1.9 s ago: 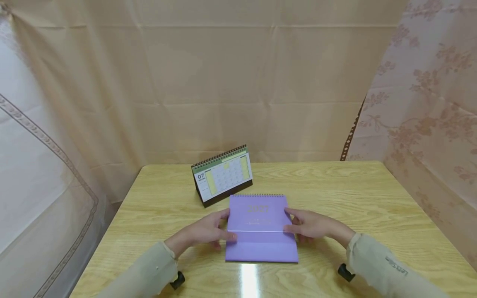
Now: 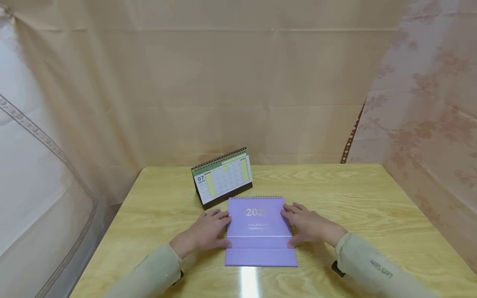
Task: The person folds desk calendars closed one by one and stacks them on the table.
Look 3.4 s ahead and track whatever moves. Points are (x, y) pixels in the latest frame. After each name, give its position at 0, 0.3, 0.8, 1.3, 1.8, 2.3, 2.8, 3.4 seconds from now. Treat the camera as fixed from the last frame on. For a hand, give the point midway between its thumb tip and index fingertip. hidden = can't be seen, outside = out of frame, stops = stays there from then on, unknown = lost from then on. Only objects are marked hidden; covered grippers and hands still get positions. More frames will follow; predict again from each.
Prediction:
left hand: (233, 231) (233, 231) (232, 231) (233, 231) (232, 229) (218, 216) (202, 193) unknown
right hand: (284, 228) (284, 229) (284, 228) (284, 231) (282, 227) (278, 214) (268, 181) unknown

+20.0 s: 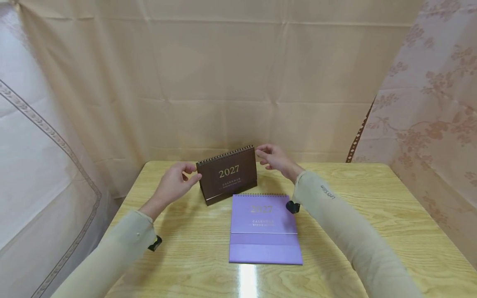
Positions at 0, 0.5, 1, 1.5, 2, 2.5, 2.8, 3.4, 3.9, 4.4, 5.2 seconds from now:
left hand: (199, 174) (200, 178) (201, 179) (201, 181) (203, 183) (205, 183) (207, 183) (206, 186) (206, 186) (201, 180) (194, 174)
right hand: (257, 151) (255, 155) (255, 154) (254, 156) (254, 159) (254, 160) (254, 161) (254, 163) (253, 164) (249, 162) (247, 164)

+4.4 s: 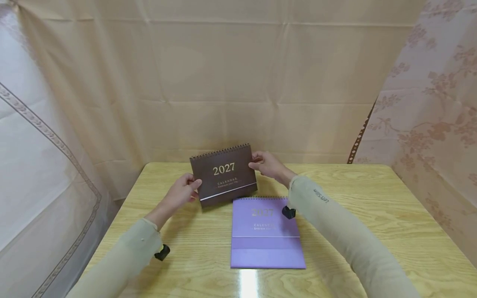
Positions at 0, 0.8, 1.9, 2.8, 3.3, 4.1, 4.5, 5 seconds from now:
brown desk calendar: (224, 175) (220, 175) (234, 186) (244, 185) (258, 188) (261, 190) stops
left hand: (201, 182) (195, 175) (211, 178) (221, 169) (233, 176) (235, 179) stops
right hand: (250, 163) (248, 166) (258, 178) (268, 174) (281, 170) (286, 172) (285, 178) (287, 180)

